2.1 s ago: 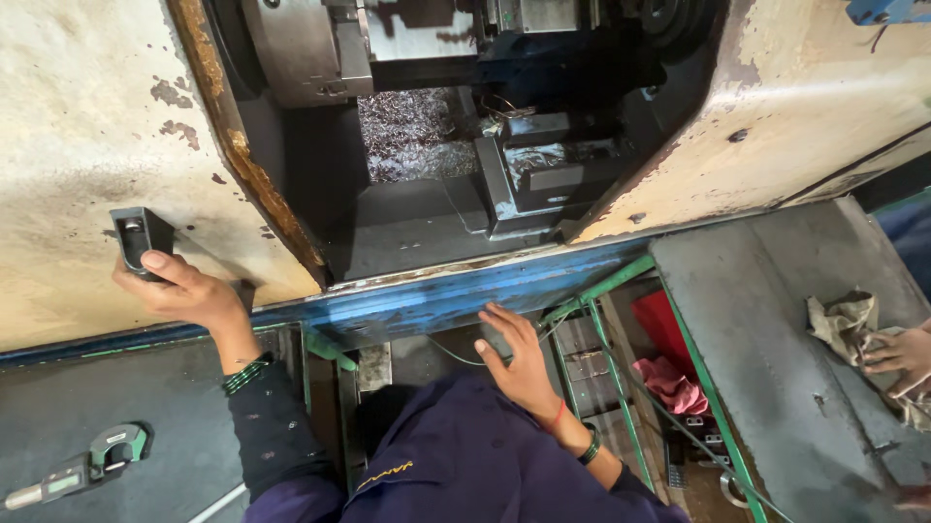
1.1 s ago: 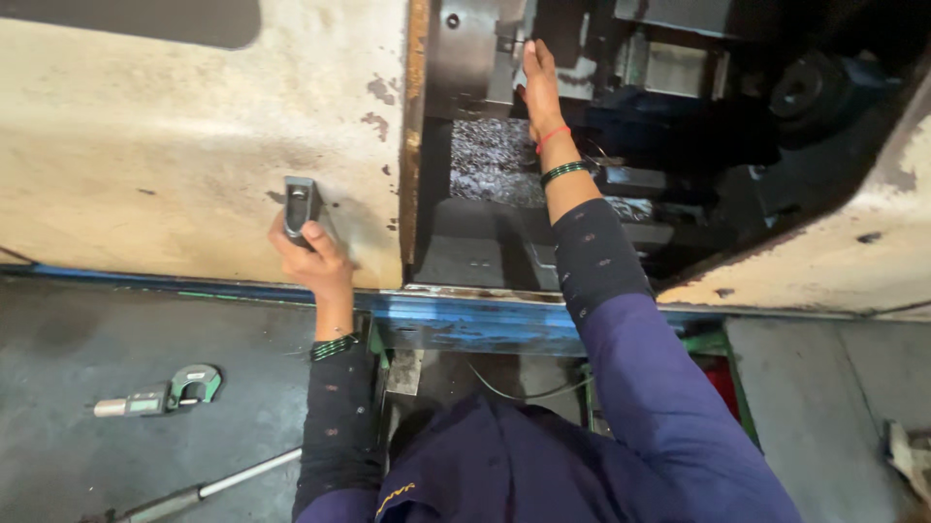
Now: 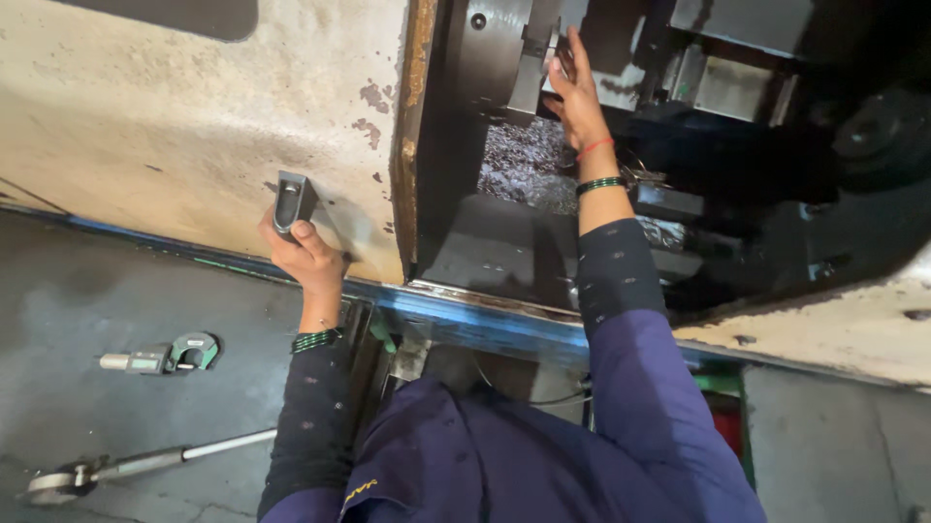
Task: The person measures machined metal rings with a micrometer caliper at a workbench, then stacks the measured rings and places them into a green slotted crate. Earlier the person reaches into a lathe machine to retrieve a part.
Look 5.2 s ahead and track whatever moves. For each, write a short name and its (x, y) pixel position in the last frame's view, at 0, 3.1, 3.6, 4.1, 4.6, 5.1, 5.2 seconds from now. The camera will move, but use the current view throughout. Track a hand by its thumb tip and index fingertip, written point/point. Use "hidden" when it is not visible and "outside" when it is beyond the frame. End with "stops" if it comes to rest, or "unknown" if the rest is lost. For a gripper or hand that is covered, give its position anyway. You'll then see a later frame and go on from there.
right hand: (540, 37)/outside (808, 499)/(841, 502) outside outside (521, 482)/(511, 473) outside outside

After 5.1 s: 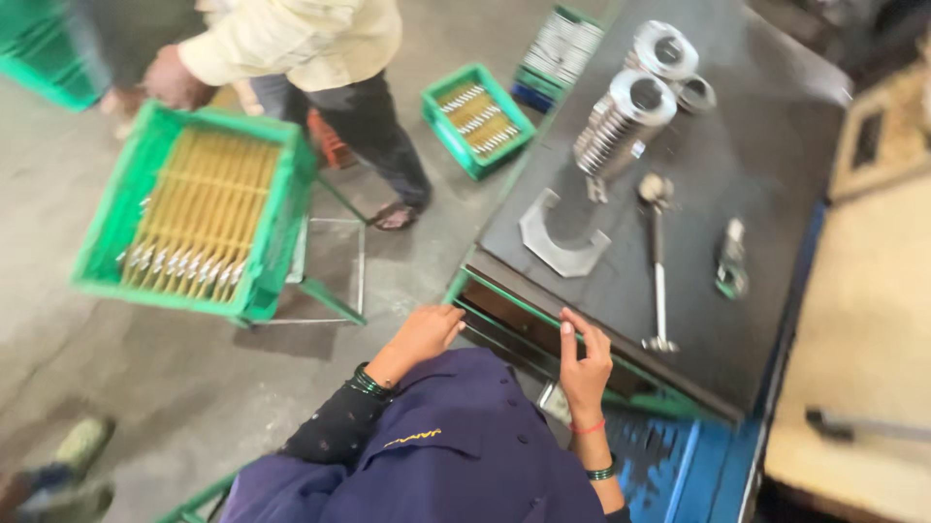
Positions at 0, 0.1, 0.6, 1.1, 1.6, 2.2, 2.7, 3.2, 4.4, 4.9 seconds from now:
left hand: (467, 325)/(466, 311) (440, 319)/(434, 308) (394, 408)/(386, 401) (388, 427)/(375, 420) (301, 386)/(288, 372) (259, 343)/(255, 334) (271, 203)/(270, 198) (294, 146)/(293, 141) (275, 202)/(241, 193) (286, 273)/(240, 255)
right hand: (566, 324)/(566, 313) (546, 312)/(543, 300) (475, 294)/(465, 284) (470, 305)/(459, 294) (380, 276)/(372, 265) (413, 205)/(414, 193) (446, 65)/(450, 57) (568, 13)/(582, 3) (450, 22)/(460, 3) (506, 26)/(520, 6)

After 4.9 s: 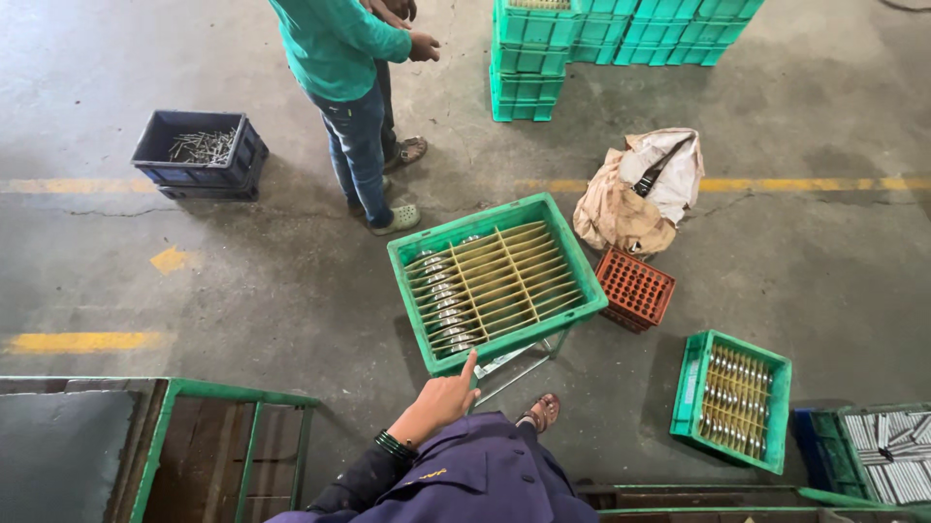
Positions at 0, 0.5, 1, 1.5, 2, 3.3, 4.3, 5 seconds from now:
shiny machined metal ring: outside outside outside outside outside outside (885, 514) outside
left hand: (479, 392)/(471, 347) (463, 411)/(453, 364) (472, 413)/(471, 369) (588, 409)/(608, 384) (718, 454)/(746, 452) outside outside outside

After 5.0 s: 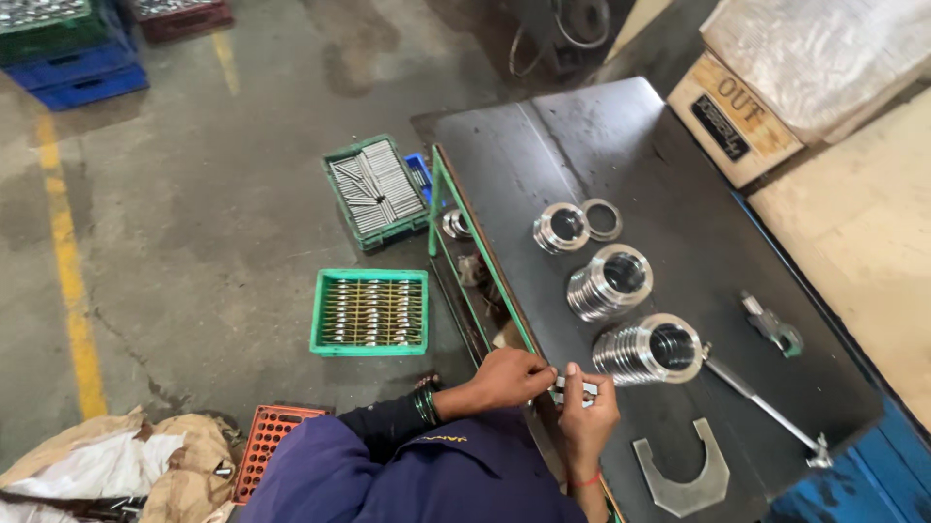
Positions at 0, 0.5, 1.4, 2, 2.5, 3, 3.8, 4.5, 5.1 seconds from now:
small H-shaped steel gauge: (580, 391) (634, 416) (603, 428) (635, 423) (680, 451) (658, 446) (649, 454) (648, 460) (606, 443)
shiny machined metal ring: (553, 385) (544, 392) (570, 421) (605, 394) (654, 407) (639, 405) (640, 408) (629, 423) (597, 397)
left hand: (552, 372)/(541, 380) (554, 371)/(543, 379) (575, 403)/(563, 408) (615, 392)/(599, 398) (661, 392)/(627, 392) (636, 373)/(606, 380) (660, 393)/(619, 407) (634, 387)/(598, 400) (590, 350)/(562, 369)
right hand: (571, 366)/(574, 377) (657, 401)/(652, 403) (609, 407)/(617, 403) (643, 399)/(644, 412) (707, 437)/(685, 440) (691, 445)/(667, 440) (650, 449)/(657, 448) (685, 468)/(658, 462) (644, 435)/(618, 432)

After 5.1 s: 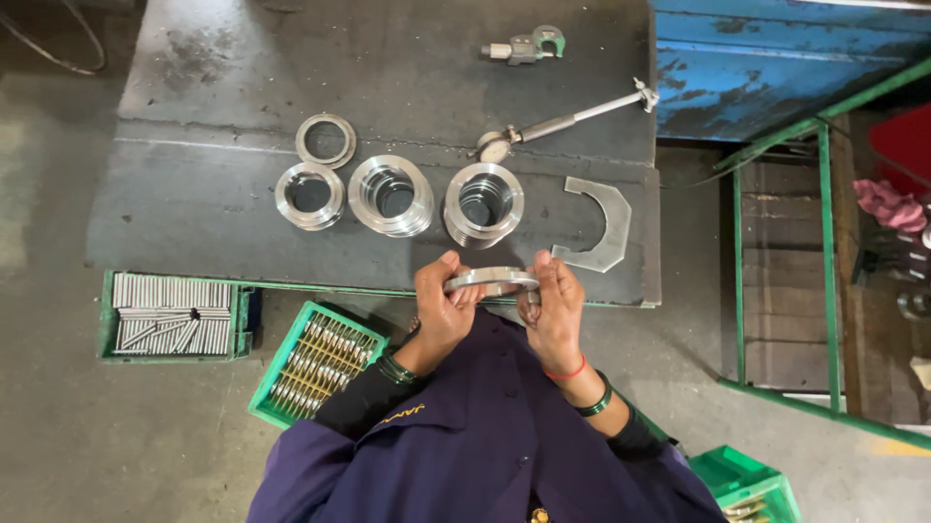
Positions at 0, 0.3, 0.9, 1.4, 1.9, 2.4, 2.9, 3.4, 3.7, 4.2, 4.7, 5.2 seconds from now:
small H-shaped steel gauge: (534, 298) (562, 263) (557, 280) (543, 278) (488, 273) (534, 278) (535, 269) (550, 285) (530, 289) (523, 291) (502, 306) (504, 289)
shiny machined metal ring: (492, 280) (341, 273) (231, 226) (231, 226) (231, 226) (231, 226) (231, 226) (231, 226) (231, 226) (231, 226) (231, 226) hidden
shiny machined metal ring: (308, 193) (308, 193) (308, 193) (286, 202) (445, 277) (483, 286) (482, 292) (488, 297) (485, 291) (478, 297) (465, 304) (222, 229)
left hand: (446, 256)/(449, 295) (301, 255)/(320, 279) (307, 213)/(282, 180) (284, 189)/(307, 195) (437, 258)/(440, 288) (465, 273)/(457, 304) (444, 276)/(450, 308) (443, 295)/(470, 315) (476, 269)/(463, 300) (444, 277)/(446, 306) (435, 292)/(440, 294) (236, 226)/(257, 241)
right hand: (545, 258)/(531, 277) (575, 248)/(561, 262) (568, 257)/(559, 273) (549, 254)/(540, 269) (484, 246)/(486, 248) (533, 245)/(529, 256) (534, 236)/(530, 253) (513, 280)/(509, 262) (523, 265)/(527, 266) (535, 255)/(525, 270) (512, 262)/(498, 269) (504, 257)/(497, 276)

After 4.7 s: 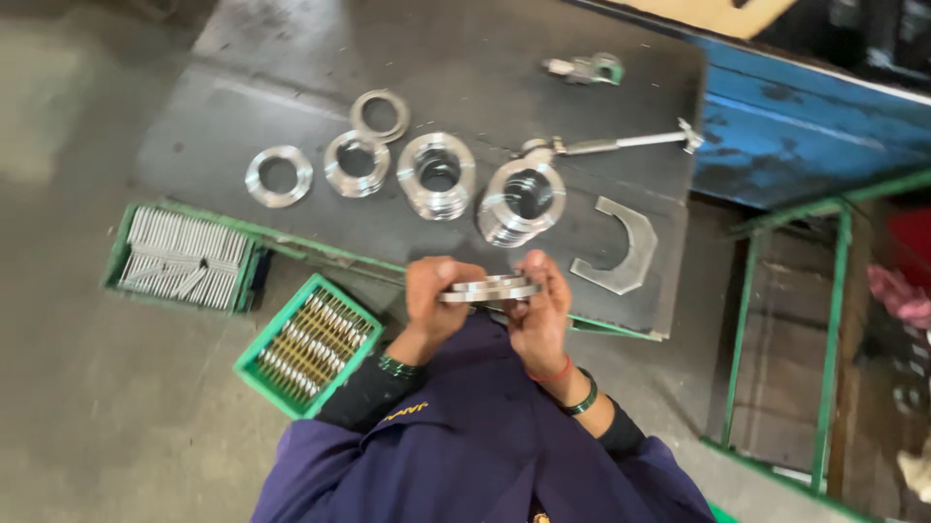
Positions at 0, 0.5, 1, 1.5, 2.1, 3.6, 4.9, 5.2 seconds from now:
small H-shaped steel gauge: (524, 301) (526, 288) (528, 299) (523, 291) (505, 257) (556, 262) (506, 270) (490, 264)
shiny machined metal ring: (490, 289) (273, 173) (271, 166) (279, 168) stops
shiny machined metal ring: (356, 160) (356, 160) (356, 160) (353, 149) (473, 256) (510, 265) (467, 255) (460, 248)
left hand: (467, 269)/(469, 274) (287, 173)/(302, 193) (313, 174)/(293, 151) (356, 156)/(354, 155) (469, 241)/(458, 265) (487, 244)/(478, 276) (418, 244)/(429, 282) (403, 235)/(414, 265)
right hand: (542, 260)/(527, 265) (532, 257)/(521, 274) (535, 272)/(524, 285) (525, 268)/(520, 274) (495, 226)/(507, 236) (561, 233)/(554, 243) (518, 231)/(506, 257) (499, 229)/(486, 236)

